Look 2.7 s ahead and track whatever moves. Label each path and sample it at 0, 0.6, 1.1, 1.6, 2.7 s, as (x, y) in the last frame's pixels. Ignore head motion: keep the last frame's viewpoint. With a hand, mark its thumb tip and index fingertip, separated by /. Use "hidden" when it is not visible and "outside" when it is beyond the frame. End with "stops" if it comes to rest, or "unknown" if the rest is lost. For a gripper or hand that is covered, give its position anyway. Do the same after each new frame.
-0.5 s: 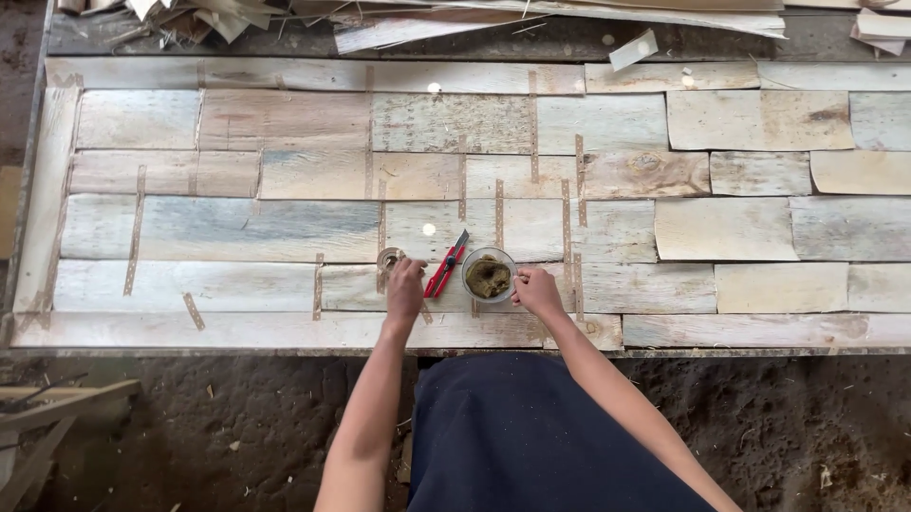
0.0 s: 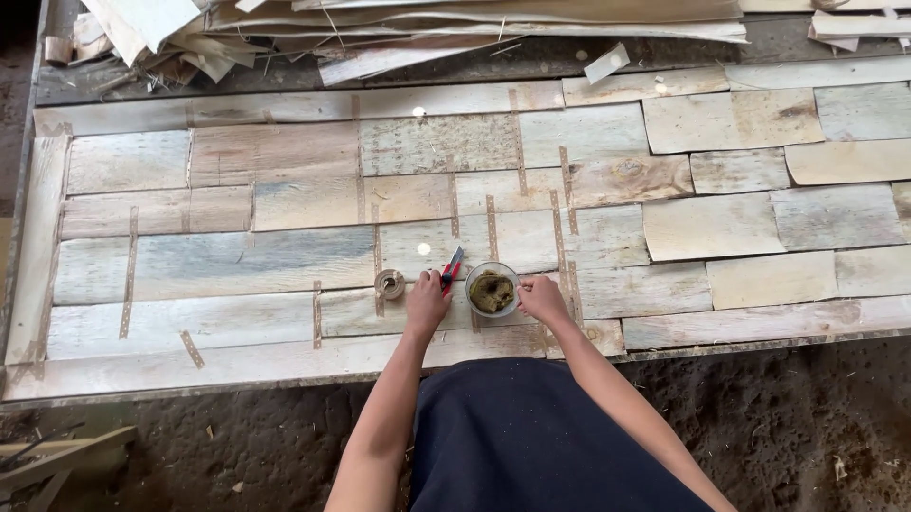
red utility knife: (450, 270) (387, 228) (356, 252) stops
small roll of brown tape: (389, 284) (389, 284) (389, 284) (395, 283) (469, 269)
glass cup with brown contents: (492, 290) (491, 290) (491, 291) (491, 288) (521, 274)
left hand: (451, 297)/(438, 283) (407, 235)/(399, 238) (383, 257)/(386, 259) (399, 275)/(391, 274) (496, 267)/(480, 265)
right hand: (516, 290)/(515, 289) (512, 288)/(515, 289) (511, 286)/(514, 289) (511, 287)/(516, 285) (545, 282)/(546, 274)

